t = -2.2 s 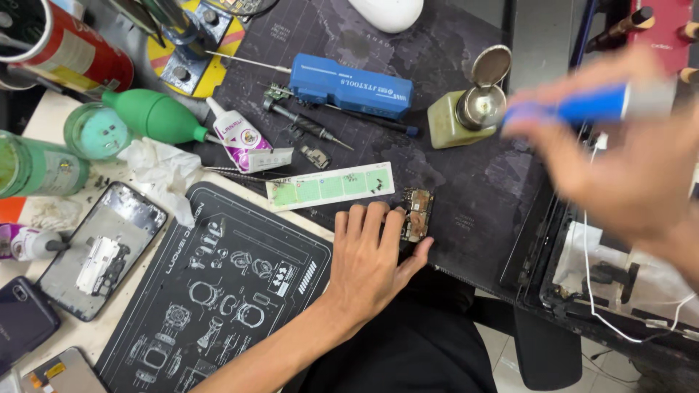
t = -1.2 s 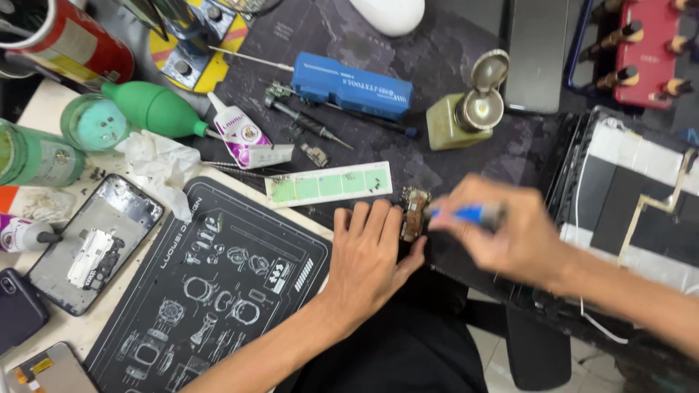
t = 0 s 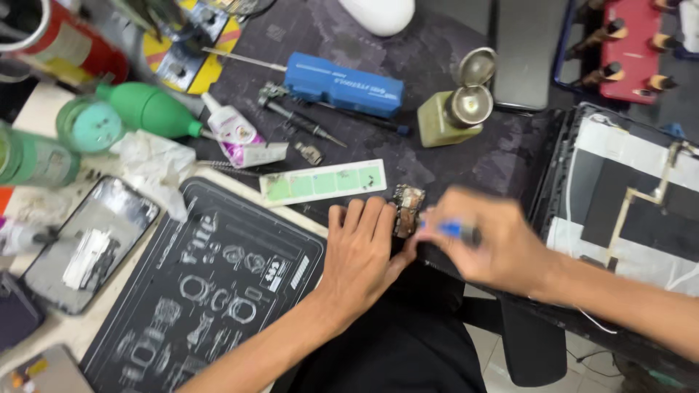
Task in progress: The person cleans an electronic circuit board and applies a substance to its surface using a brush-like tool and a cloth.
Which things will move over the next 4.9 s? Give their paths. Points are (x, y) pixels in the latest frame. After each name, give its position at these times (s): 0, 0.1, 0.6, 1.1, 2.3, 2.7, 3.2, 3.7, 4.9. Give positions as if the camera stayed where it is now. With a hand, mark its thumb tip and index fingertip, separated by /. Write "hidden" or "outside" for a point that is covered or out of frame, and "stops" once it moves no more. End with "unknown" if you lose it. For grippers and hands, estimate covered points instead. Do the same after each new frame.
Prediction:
small phone circuit board: (407, 211) (408, 209) (411, 213) (413, 206) (478, 271) (479, 269) (480, 265) (451, 214) (452, 230)
blue-handled cleaning brush: (450, 229) (470, 179) (473, 170) (594, 118) (627, 51) (634, 49) (635, 46) (635, 47) (649, 37)
left hand: (413, 238)/(392, 215) (414, 241)/(393, 218) (417, 242)/(396, 219) (412, 233)/(401, 192) (457, 293)/(405, 281) (459, 298)/(423, 269) (456, 295)/(441, 267) (415, 244)/(423, 224) (410, 213)/(423, 232)
right hand: (431, 222)/(437, 216) (438, 200)/(444, 193) (438, 195)/(439, 194) (523, 131)/(523, 110) (569, 68)/(614, 20) (571, 66)/(616, 16) (569, 66)/(615, 22) (571, 67)/(617, 24) (579, 54)/(624, 6)

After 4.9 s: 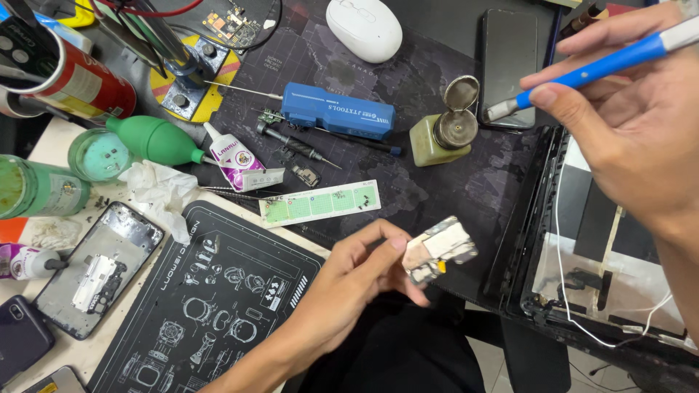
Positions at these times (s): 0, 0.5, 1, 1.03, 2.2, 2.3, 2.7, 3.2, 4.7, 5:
small phone circuit board: (439, 250) (403, 231) (402, 234) (401, 234) (394, 229) (394, 226) (393, 226) (394, 227) (403, 225) (407, 230)
blue-handled cleaning brush: (603, 68) (525, 98) (451, 203) (450, 198) (444, 221) (444, 209) (443, 207) (438, 222) (528, 87) (525, 95)
left hand: (398, 235)/(412, 253) (398, 249)/(380, 222) (401, 261)/(382, 236) (400, 260)/(382, 236) (395, 253)/(379, 240) (395, 254)/(379, 241) (396, 254)/(378, 239) (396, 253)/(379, 236) (392, 249)/(398, 227) (413, 258)/(391, 229)
right hand: (542, 84)/(578, 40) (478, 123)/(493, 101) (421, 213)/(426, 203) (420, 211)/(423, 201) (414, 228)/(419, 219) (416, 220)/(423, 212) (413, 220)/(419, 211) (419, 217)/(420, 215) (489, 109)/(510, 90) (483, 116)/(512, 95)

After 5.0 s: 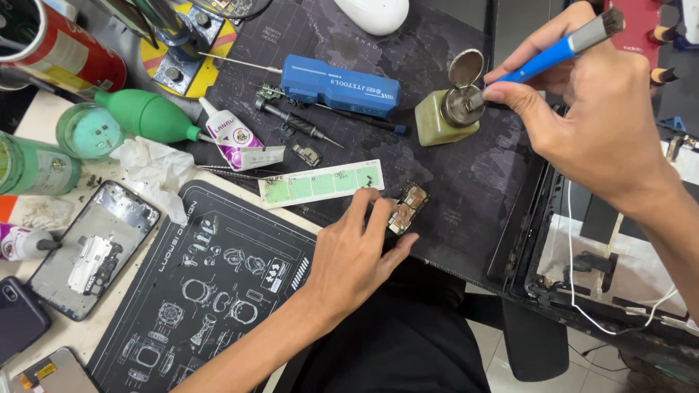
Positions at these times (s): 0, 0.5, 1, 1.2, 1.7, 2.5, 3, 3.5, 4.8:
blue-handled cleaning brush: (540, 62) (448, 192) (450, 164) (445, 166) (438, 194) (452, 191) (519, 149) (539, 148) (535, 62)
left hand: (412, 239)/(389, 208) (405, 237)/(397, 214) (403, 239)/(396, 219) (402, 239)/(395, 218) (402, 236)/(394, 217) (399, 235)/(388, 215) (383, 227)/(380, 181) (368, 228)/(372, 174) (387, 247)/(399, 187)
right hand: (492, 86)/(525, 62) (421, 195)/(424, 188) (419, 187)/(417, 183) (415, 188)/(413, 181) (413, 197)/(416, 186) (421, 209)/(425, 202) (475, 162)/(496, 150) (501, 166)/(515, 150) (490, 86)/(515, 70)

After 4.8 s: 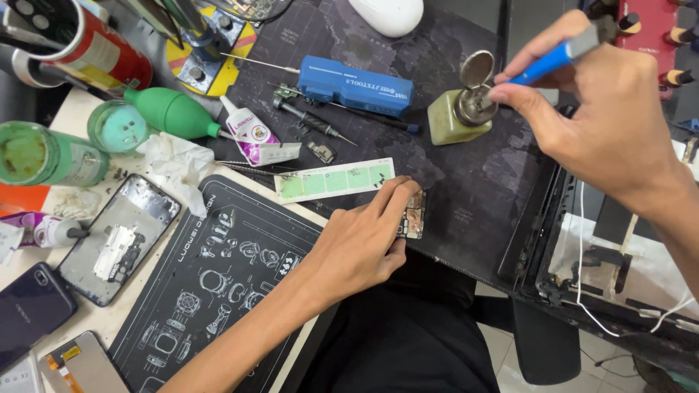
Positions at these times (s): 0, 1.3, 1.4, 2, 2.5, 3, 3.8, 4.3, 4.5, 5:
small phone circuit board: (412, 214) (414, 210) (413, 210) (414, 209) (424, 206) (418, 172) (427, 196) stops
blue-handled cleaning brush: (542, 67) (471, 237) (468, 235) (473, 228) (585, 81) (583, 52) (508, 194) (488, 196) (492, 211) (489, 202)
left hand: (397, 246)/(409, 188) (405, 242)/(403, 184) (406, 242)/(403, 185) (407, 241)/(404, 191) (411, 211)/(403, 197) (421, 202)/(401, 149) (427, 222)/(420, 171) stops
right hand: (498, 90)/(523, 74) (442, 242)/(448, 233) (442, 244)/(447, 236) (446, 238)/(446, 228) (529, 100)/(562, 76) (530, 71)/(557, 55) (474, 207)/(484, 192) (460, 208)/(462, 201) stops

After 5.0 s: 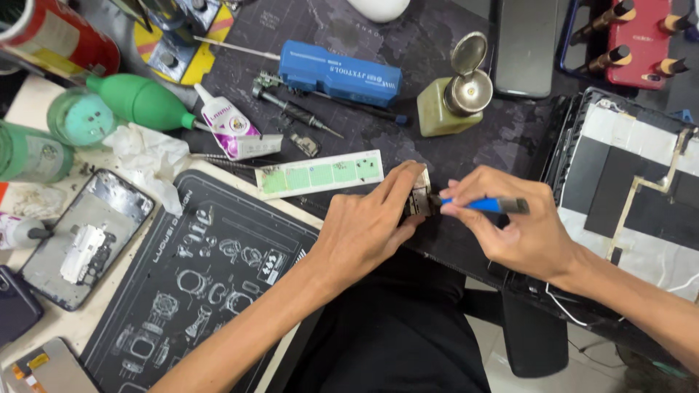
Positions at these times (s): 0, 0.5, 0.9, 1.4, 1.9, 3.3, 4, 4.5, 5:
small phone circuit board: (418, 193) (419, 194) (419, 194) (415, 196) (403, 200) (90, 287) (82, 291) (64, 302) (62, 297)
blue-handled cleaning brush: (483, 204) (475, 195) (479, 207) (477, 198) (529, 157) hidden hidden hidden hidden
crumpled white tissue: (149, 160) (149, 160) (149, 160) (149, 160) (149, 160) (136, 180) (148, 223) (170, 231) (165, 234)
left hand: (417, 221)/(414, 168) (417, 226)/(414, 171) (417, 226)/(416, 173) (416, 226)/(414, 174) (408, 231)/(406, 179) (147, 285)/(43, 323) (145, 283)/(37, 327) (139, 285)/(46, 333) (132, 284)/(37, 329)
right hand: (452, 213)/(456, 205) (445, 210)/(450, 201) (446, 217)/(453, 208) (446, 210)/(451, 202) (508, 175)/(530, 127) (121, 217)/(134, 199) (79, 259)/(85, 256) (105, 268)/(123, 262) (98, 264)/(116, 262)

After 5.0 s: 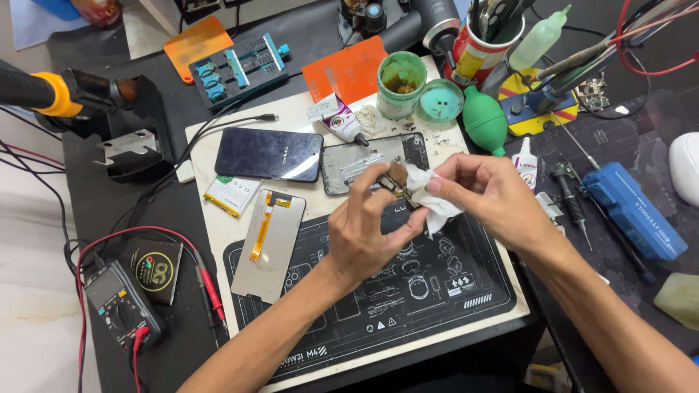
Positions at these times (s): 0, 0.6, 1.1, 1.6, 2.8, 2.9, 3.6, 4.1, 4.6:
small phone circuit board: (402, 186) (399, 180) (404, 170) (407, 189) (422, 203) (425, 207) (417, 205) (426, 199) hidden
crumpled white tissue: (431, 198) (428, 198) (459, 146) (426, 203) (439, 163) (414, 201) (430, 219) (427, 164) (393, 189)
left hand: (426, 213)/(388, 192) (423, 216)/(394, 185) (375, 170)/(391, 162) (384, 180)/(426, 192) (388, 185)/(420, 210) (393, 188)/(416, 214) (399, 195)/(425, 236) (389, 181)/(427, 195) (396, 200)/(423, 205)
right hand: (431, 186)/(427, 193) (422, 187)/(421, 194) (476, 132)/(464, 134) (428, 191)/(420, 184) (457, 157)/(456, 156) (426, 191)/(430, 181) (425, 204)/(415, 177) (452, 165)/(452, 153) (425, 209)/(410, 187)

